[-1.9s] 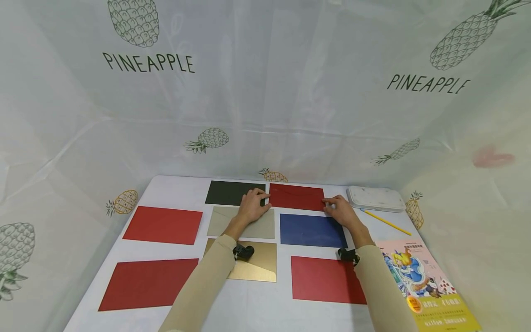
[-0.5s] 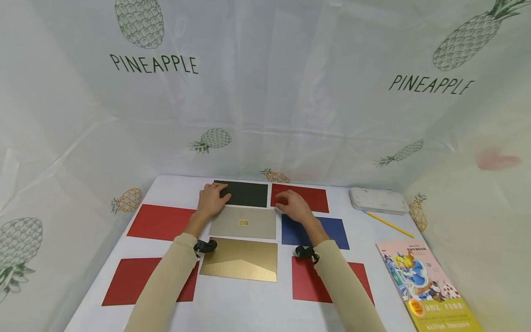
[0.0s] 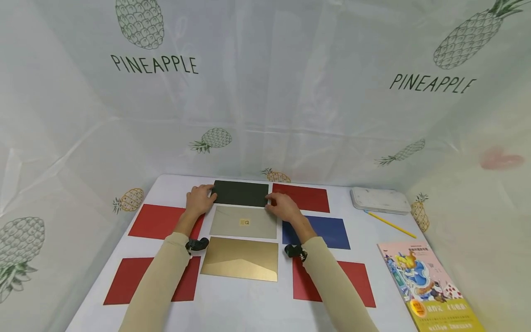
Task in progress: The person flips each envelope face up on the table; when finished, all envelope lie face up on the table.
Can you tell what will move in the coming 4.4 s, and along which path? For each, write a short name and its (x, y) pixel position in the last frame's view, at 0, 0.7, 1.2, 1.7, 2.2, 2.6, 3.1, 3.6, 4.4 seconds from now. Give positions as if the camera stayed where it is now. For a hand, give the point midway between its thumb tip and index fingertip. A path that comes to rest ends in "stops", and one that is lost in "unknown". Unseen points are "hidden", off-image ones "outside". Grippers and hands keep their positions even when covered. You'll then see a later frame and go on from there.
right hand: (266, 204) (266, 205) (267, 204) (266, 204) (267, 204) (267, 204) (266, 205) (265, 203) (269, 187)

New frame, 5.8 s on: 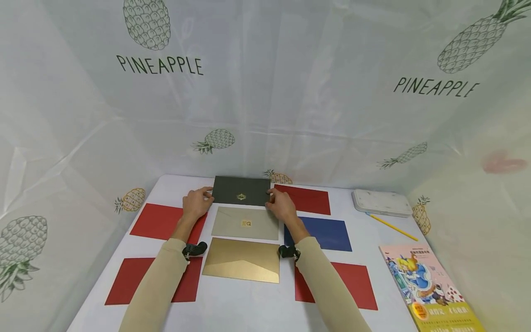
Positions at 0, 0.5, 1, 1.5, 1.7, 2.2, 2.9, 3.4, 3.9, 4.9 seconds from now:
red envelope: (333, 283) (333, 283) (333, 283) (333, 283) (333, 283) (333, 283) (334, 282) (335, 283) (334, 283) (331, 269)
left hand: (210, 194) (211, 197) (224, 194) (271, 212) (283, 221) (301, 256) (302, 267) (305, 267) (304, 264) (299, 259)
right hand: (268, 200) (267, 204) (279, 201) (314, 217) (329, 228) (351, 267) (360, 296) (359, 294) (365, 295) (376, 281)

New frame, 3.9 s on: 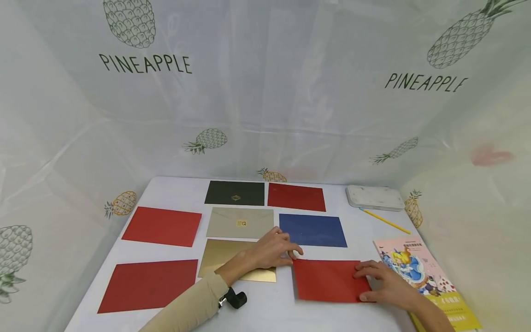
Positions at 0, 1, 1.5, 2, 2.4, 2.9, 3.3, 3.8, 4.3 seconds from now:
red envelope: (330, 280) (327, 266) (325, 256) (319, 258) (317, 262) (316, 268) stops
left hand: (300, 263) (295, 258) (294, 253) (293, 251) (291, 255) (289, 262) stops
right hand: (361, 291) (371, 277) (363, 254) (351, 248) (346, 253) (342, 259) (342, 261) (342, 261) (336, 257)

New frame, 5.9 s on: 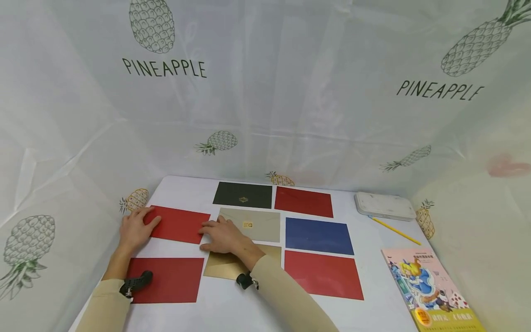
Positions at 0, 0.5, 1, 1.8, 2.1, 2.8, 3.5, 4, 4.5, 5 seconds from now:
bright red envelope: (173, 224) (173, 223) (170, 222) (168, 219) (171, 217) (174, 213) (175, 222) (180, 226) (180, 223) (182, 217)
left hand: (152, 215) (141, 217) (131, 219) (131, 212) (132, 211) (139, 222) (143, 224) (148, 231) (147, 231) (149, 224)
right hand: (197, 243) (198, 242) (199, 241) (201, 240) (205, 226) (213, 209) (208, 220) (207, 230) (208, 232) (209, 226)

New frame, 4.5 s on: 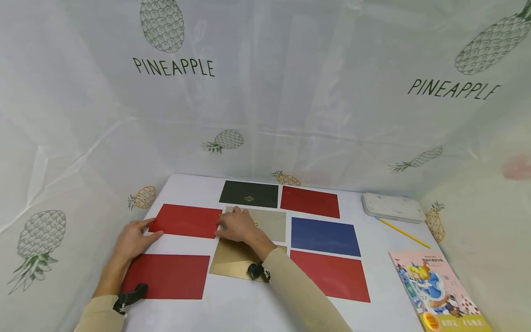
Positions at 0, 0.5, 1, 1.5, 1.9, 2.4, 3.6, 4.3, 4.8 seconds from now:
left hand: (154, 229) (156, 222) (157, 221) (147, 236) (135, 253) (130, 257) stops
right hand: (214, 231) (216, 225) (216, 225) (200, 260) (198, 289) (198, 288) (197, 291) (195, 290) (198, 295)

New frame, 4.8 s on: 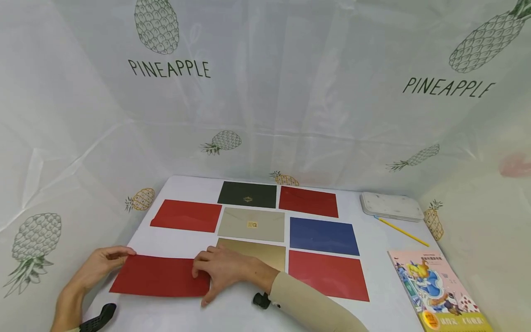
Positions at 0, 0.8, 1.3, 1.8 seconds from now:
dark red envelope: (163, 276) (165, 245) (170, 250) (170, 253)
left hand: (127, 260) (121, 251) (136, 247) (140, 249)
right hand: (197, 296) (195, 244) (196, 240) (200, 246)

